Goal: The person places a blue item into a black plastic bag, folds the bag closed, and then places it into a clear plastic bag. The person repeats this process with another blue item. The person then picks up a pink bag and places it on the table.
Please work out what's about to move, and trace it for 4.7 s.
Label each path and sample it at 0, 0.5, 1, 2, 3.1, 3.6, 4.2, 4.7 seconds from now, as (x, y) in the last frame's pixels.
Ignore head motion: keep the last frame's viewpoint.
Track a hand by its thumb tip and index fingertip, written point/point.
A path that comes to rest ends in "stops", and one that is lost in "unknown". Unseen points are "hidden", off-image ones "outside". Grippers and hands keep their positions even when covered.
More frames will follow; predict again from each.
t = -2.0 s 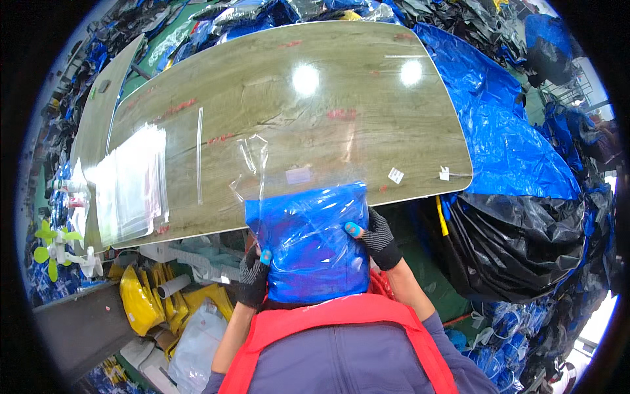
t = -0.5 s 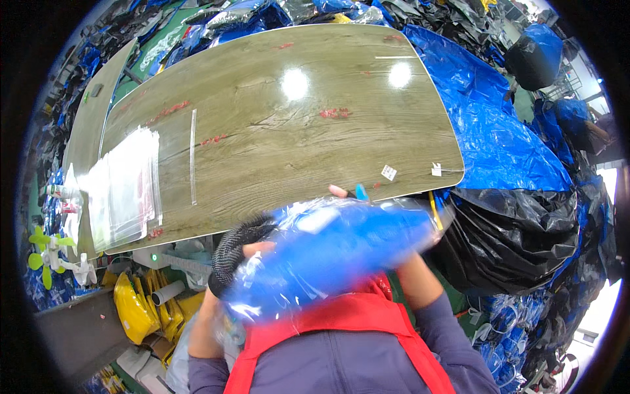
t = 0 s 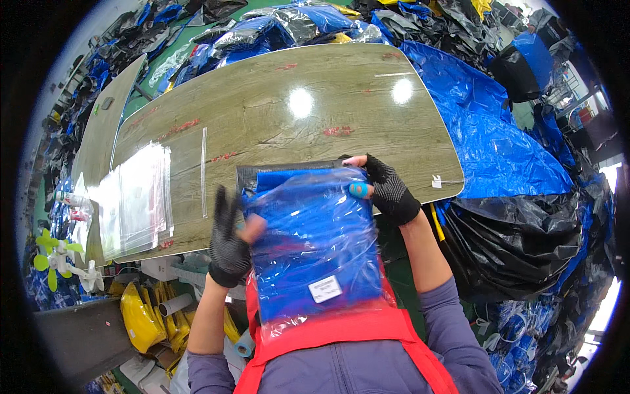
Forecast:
folded blue and black tarp bag: (313, 241) (306, 251) (297, 246) (297, 244) (305, 246) (316, 238) stops
clear plastic bag: (315, 251) (307, 260) (298, 252) (297, 230) (304, 229) (314, 221) stops
left hand: (265, 233)/(241, 199) (262, 231)/(258, 226) (237, 205)/(244, 209) (249, 124)/(255, 131) (257, 181)/(261, 191) (275, 205)/(273, 199) (235, 165)/(248, 161) (245, 172)/(255, 164)
right hand: (353, 193)/(345, 166) (344, 210)/(342, 200) (346, 196)/(347, 192) (321, 151)/(321, 154) (332, 169)/(327, 176) (337, 172)/(336, 172) (358, 122)/(355, 121) (282, 122)/(284, 115)

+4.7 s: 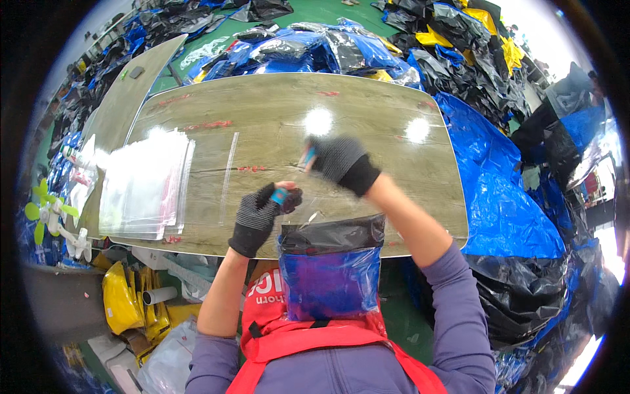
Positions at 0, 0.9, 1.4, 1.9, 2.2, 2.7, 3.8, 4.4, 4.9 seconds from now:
folded blue and black tarp bag: (331, 268) (318, 269) (285, 194) (314, 44) stops
clear plastic bag: (330, 251) (318, 265) (286, 183) (314, 45) stops
blue and black tarp bag with handles: (500, 222) (500, 222) (500, 222) (505, 221) (492, 186) (360, 189) (319, 177) (335, 176) (346, 175)
left hand: (277, 193)/(287, 187) (259, 224)/(264, 211) (248, 155)/(256, 147) (309, 194)/(316, 193) (287, 157)/(313, 168) (194, 212)/(195, 189) (233, 148)/(220, 129) (384, 214)/(394, 192) (393, 224)/(414, 210)
right hand: (323, 153)/(325, 146) (387, 222)/(389, 206) (438, 290)/(438, 282) (532, 219)/(535, 221) (475, 273)/(479, 258) (464, 212)/(486, 201) (445, 192)/(452, 209) (468, 206)/(475, 208) (462, 205)/(457, 204)

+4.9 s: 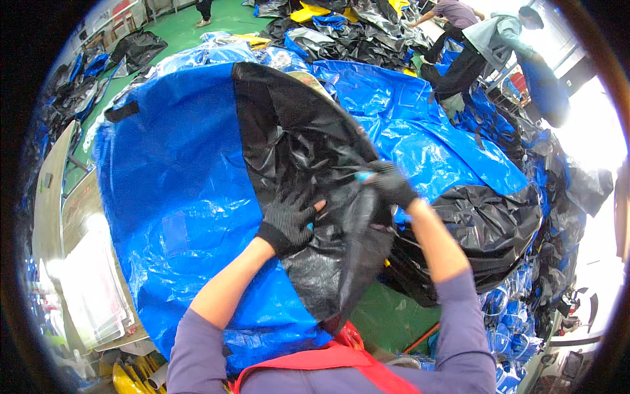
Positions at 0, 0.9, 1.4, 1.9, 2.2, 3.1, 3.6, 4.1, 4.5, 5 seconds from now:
blue and black tarp bag with handles: (236, 202) (212, 232) (207, 226) (214, 215) (240, 234) (235, 236) (224, 221) (228, 232) (243, 261) (243, 264)
left hand: (306, 227)/(321, 203) (146, 367)/(142, 364) (291, 211)/(292, 178) (310, 210)/(299, 172) (310, 228)/(317, 197) (253, 238)/(244, 206) (100, 182)/(89, 185) (238, 212)/(237, 182) (106, 227)/(101, 217) (159, 247)/(150, 225)
right hand: (371, 174)/(368, 173) (339, 183)/(343, 141) (326, 158)/(341, 149) (349, 173)/(372, 177) (407, 224)/(420, 224) (305, 146)/(302, 136) (304, 119)/(309, 104) (285, 133)/(278, 117) (302, 216)/(283, 214) (310, 196)/(306, 168)

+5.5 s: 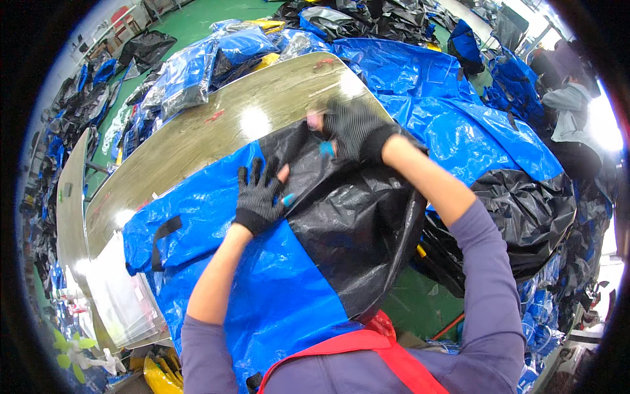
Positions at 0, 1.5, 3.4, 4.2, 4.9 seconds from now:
blue and black tarp bag with handles: (276, 246) (265, 239) (292, 244) (290, 237) (290, 231)
left hand: (291, 192)/(286, 162) (164, 328)/(163, 319) (310, 289)/(320, 262) (177, 281)/(153, 270) (362, 215)/(342, 173)
right hand: (332, 144)/(322, 117) (352, 181)/(357, 172) (313, 199)/(324, 180) (335, 171)/(350, 164) (389, 169)/(391, 149)

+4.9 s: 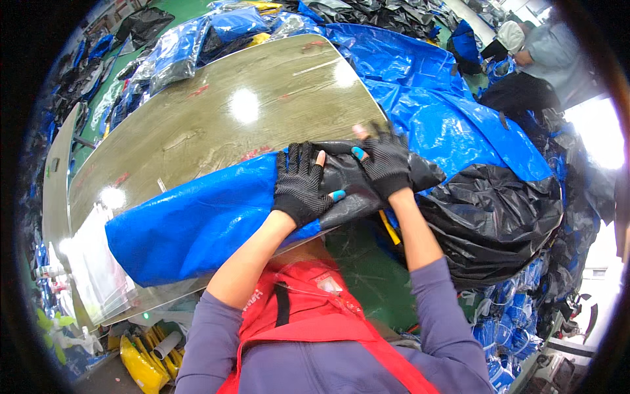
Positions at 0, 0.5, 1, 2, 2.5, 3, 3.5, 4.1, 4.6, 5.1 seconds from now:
blue and black tarp bag with handles: (261, 207) (267, 200) (233, 207) (230, 216) (232, 213) (284, 202) (288, 214) (293, 248) (293, 256) (306, 235)
clear plastic bag: hidden hidden hidden hidden hidden (150, 240) (150, 240) (150, 240) (150, 240) (165, 246)
left hand: (335, 195)/(318, 151) (354, 203)/(343, 152) (306, 261)/(312, 250) (134, 232)/(139, 223) (151, 192)/(148, 163) (336, 197)/(339, 174) (315, 181)/(321, 155) (273, 275)/(244, 261) (286, 229)/(282, 197) (227, 244)/(212, 223)
right hand: (367, 150)/(371, 132) (412, 178)/(424, 177) (290, 222)/(280, 186) (210, 212)/(207, 185) (244, 249)/(231, 234) (242, 260)/(236, 243) (312, 252)/(317, 221) (325, 249)/(321, 230) (327, 250)/(324, 233) (342, 222)/(337, 208)

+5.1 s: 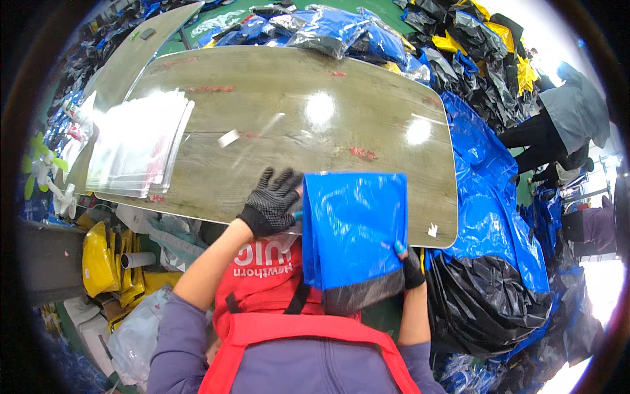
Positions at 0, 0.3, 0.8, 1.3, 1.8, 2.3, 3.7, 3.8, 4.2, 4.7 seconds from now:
blue and black tarp bag with handles: (354, 239) (367, 232) (361, 236) (351, 235) (287, 255) (285, 253) (319, 260) (316, 260) (318, 253) (308, 260)
clear plastic bag: (246, 167) (248, 163) (252, 161) (266, 165) (299, 158) (317, 157) (321, 190) (315, 190) (313, 181) (337, 181)
left hand: (288, 206)/(288, 180) (293, 199)/(288, 189) (290, 192)/(286, 185) (292, 185)/(290, 179) (276, 209)/(279, 202) (252, 189)/(241, 175) (297, 212)/(283, 195) (297, 241)/(287, 215) (269, 251)/(264, 235) (260, 221)/(263, 211)
right hand: (395, 243)/(389, 232) (407, 223)/(400, 216) (403, 227)/(395, 220) (384, 232)/(379, 224) (340, 199)/(336, 209) (341, 221)/(345, 223) (384, 217)/(371, 215) (378, 232)/(362, 229) (367, 259)/(355, 254) (360, 244)/(347, 245)

